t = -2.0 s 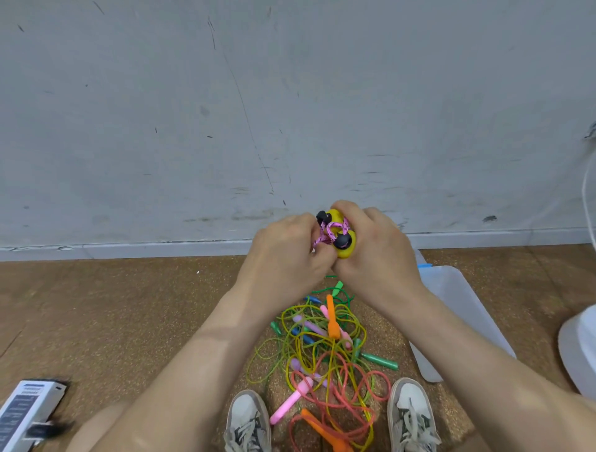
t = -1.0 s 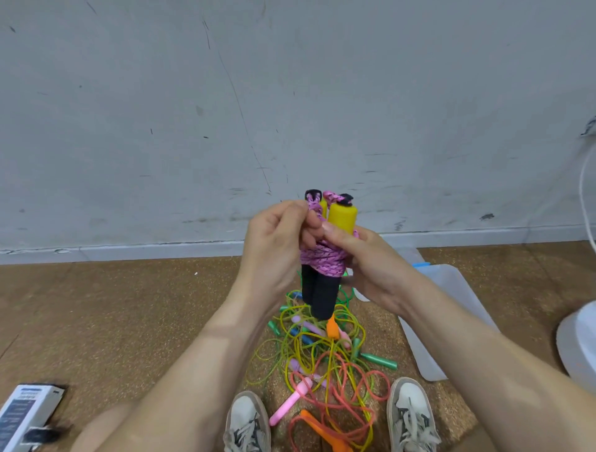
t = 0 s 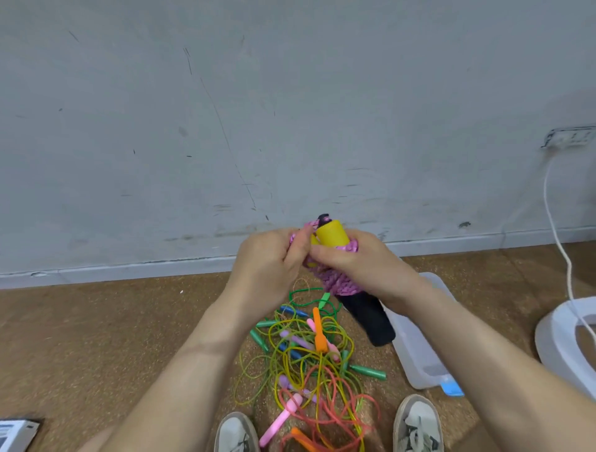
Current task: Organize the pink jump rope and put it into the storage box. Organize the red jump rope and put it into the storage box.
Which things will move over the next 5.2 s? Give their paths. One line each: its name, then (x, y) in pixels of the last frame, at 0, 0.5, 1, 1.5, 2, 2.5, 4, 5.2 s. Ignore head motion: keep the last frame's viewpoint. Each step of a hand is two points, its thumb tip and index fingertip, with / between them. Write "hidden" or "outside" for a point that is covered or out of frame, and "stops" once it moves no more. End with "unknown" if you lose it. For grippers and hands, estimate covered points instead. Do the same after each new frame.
pink jump rope with yellow and black handles: (340, 272) (351, 287) (366, 307) (405, 304) (411, 339) (390, 347) (376, 340) (376, 340)
red jump rope with pink handles: (322, 404) (322, 404) (322, 404) (322, 404) (322, 404) (322, 404) (236, 207) (277, 249)
yellow jump rope with orange handles: (320, 370) (320, 370) (320, 370) (320, 370) (320, 370) (320, 370) (228, 210) (225, 346)
clear storage box with blue latches: (422, 343) (422, 343) (432, 322) (410, 350) stops
left hand: (311, 222)/(294, 259) (339, 256)/(325, 284) (359, 298)/(358, 314) (392, 286)/(399, 298) (381, 318)/(380, 317) (380, 312)/(383, 312) (235, 145)/(243, 167) (275, 253)/(267, 268)
right hand: (305, 248)/(308, 256) (361, 275)/(364, 272) (405, 352)/(404, 343) (402, 339)/(411, 296) (412, 358)/(414, 330) (397, 345)/(397, 357) (287, 229)/(297, 220) (303, 188)/(283, 200)

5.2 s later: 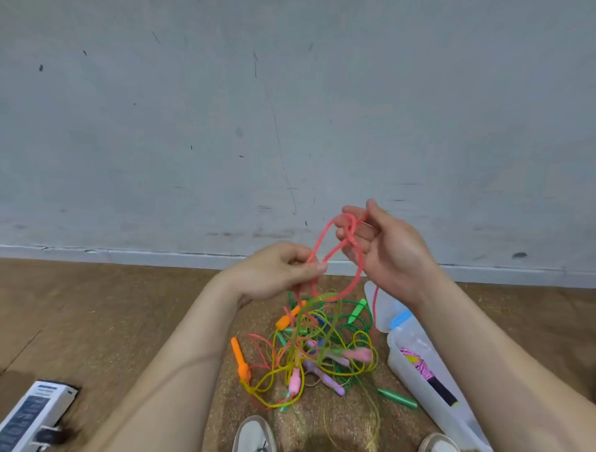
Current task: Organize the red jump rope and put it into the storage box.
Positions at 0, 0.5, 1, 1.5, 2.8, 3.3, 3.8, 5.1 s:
red jump rope with pink handles: (335, 261) (308, 234) (324, 253) (325, 260) (349, 259) (312, 210) (352, 186) (333, 254)
left hand: (330, 264)/(320, 278) (299, 213)/(292, 234) (339, 255)/(334, 230) (334, 231)/(327, 240) (348, 222)/(333, 247) (180, 130)/(208, 156) (216, 202)/(236, 193) (301, 194)/(316, 199)
right hand: (366, 200)/(342, 210) (323, 243)/(313, 252) (328, 224)/(319, 244) (337, 229)/(328, 248) (333, 246)/(337, 254) (339, 250)/(333, 259) (381, 179)/(366, 214) (318, 259)/(305, 270)

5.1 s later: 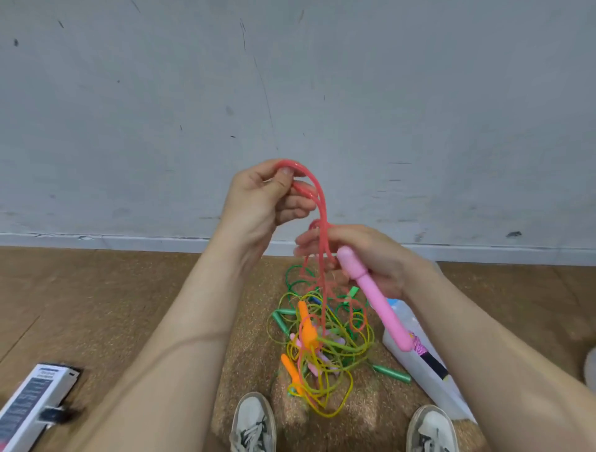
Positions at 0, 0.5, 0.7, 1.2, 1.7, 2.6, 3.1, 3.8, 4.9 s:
red jump rope with pink handles: (323, 228) (369, 202) (381, 183) (411, 181) (320, 212) (330, 222) (365, 216) (362, 228) (376, 197)
yellow jump rope with orange handles: (310, 363) (311, 348) (317, 353) (291, 329) (300, 307) (321, 297) (292, 351) (321, 407) (321, 407)
left hand: (292, 169)/(306, 174) (310, 311)/(321, 284) (325, 318)/(324, 307) (282, 272)/(279, 272) (298, 197)/(304, 216) (319, 264)/(303, 236) (240, 250)/(262, 254) (343, 260)/(348, 216) (313, 312)/(308, 301)
right hand: (310, 237)/(297, 249) (362, 148)/(360, 182) (380, 107)/(384, 145) (452, 110)/(419, 140) (293, 246)/(291, 233) (315, 227)/(316, 239) (357, 193)/(358, 208) (348, 225)/(351, 243) (358, 151)/(353, 169)

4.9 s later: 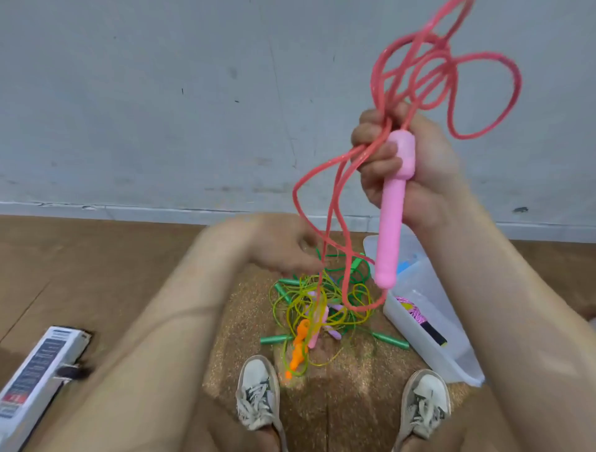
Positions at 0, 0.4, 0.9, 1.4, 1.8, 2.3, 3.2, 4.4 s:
red jump rope with pink handles: (391, 154) (344, 163) (334, 248) (313, 256) (339, 242) (351, 224) (359, 219) (326, 223)
left hand: (321, 274)/(316, 265) (267, 111)/(282, 124) (283, 138)/(289, 133) (267, 141)/(269, 127) (294, 172)/(303, 201) (334, 186)/(332, 172) (337, 143)/(348, 149) (305, 129)/(324, 158)
right hand: (374, 104)/(370, 122) (368, 205)/(364, 216) (332, 222)/(329, 209) (296, 257)/(279, 229) (320, 222)/(324, 195) (337, 208)/(335, 184) (333, 217)/(343, 217) (330, 225)/(283, 241)

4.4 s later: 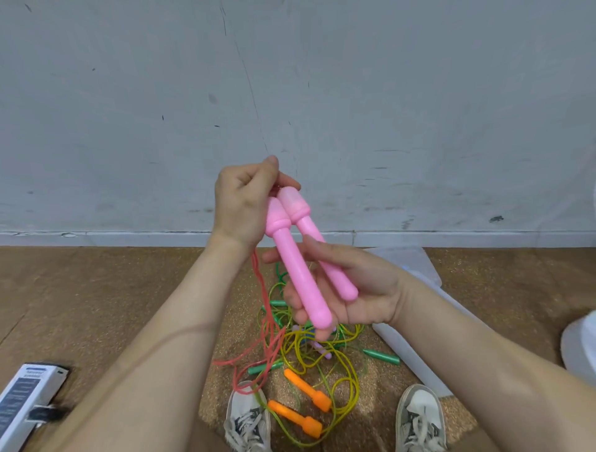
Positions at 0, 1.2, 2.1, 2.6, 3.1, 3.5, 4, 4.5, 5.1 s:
red jump rope with pink handles: (300, 247) (356, 195) (333, 283) (339, 303) (349, 249) (355, 203) (342, 199) (323, 203) (324, 200)
left hand: (276, 157)/(297, 184) (334, 181)/(341, 198) (339, 276)/(325, 263) (352, 271)/(342, 278) (348, 226)/(363, 263) (346, 217)/(348, 217) (324, 214)/(329, 232) (333, 174)/(339, 206) (319, 179)/(332, 209)
right hand: (301, 250)/(258, 267) (332, 202)/(344, 225) (351, 294)/(366, 295) (355, 336)/(385, 328) (358, 279)/(382, 292) (345, 224)/(360, 241) (328, 240)/(343, 235) (346, 222)/(348, 212) (335, 192)/(322, 226)

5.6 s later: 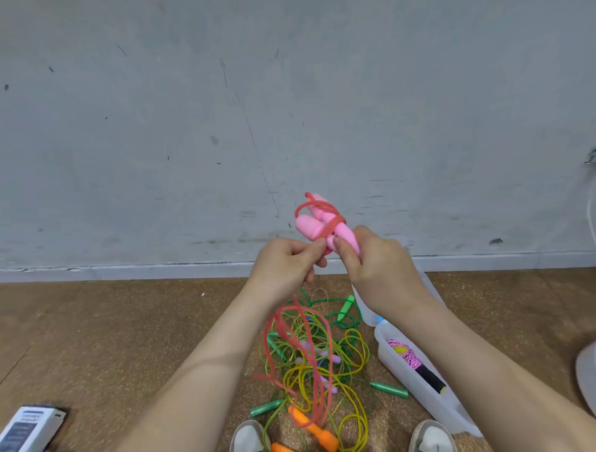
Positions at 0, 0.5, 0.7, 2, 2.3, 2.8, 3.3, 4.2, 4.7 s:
red jump rope with pink handles: (329, 229) (334, 236) (316, 261) (344, 222) (370, 182) (429, 184) (367, 186) (339, 210) (341, 215)
left hand: (325, 235)/(327, 265) (320, 268)/(320, 283) (322, 284)/(314, 287) (312, 274)/(296, 307) (277, 327)/(301, 319) (189, 350)/(182, 353) (361, 309)/(362, 321) (252, 241)/(261, 208) (318, 234)/(329, 238)
right hand: (334, 234)/(352, 248) (344, 243)/(354, 241) (346, 285)/(343, 270) (354, 236)/(349, 239) (376, 197)/(358, 200) (432, 194)/(423, 199) (370, 197)/(355, 207) (346, 219)/(334, 234) (352, 221)/(338, 231)

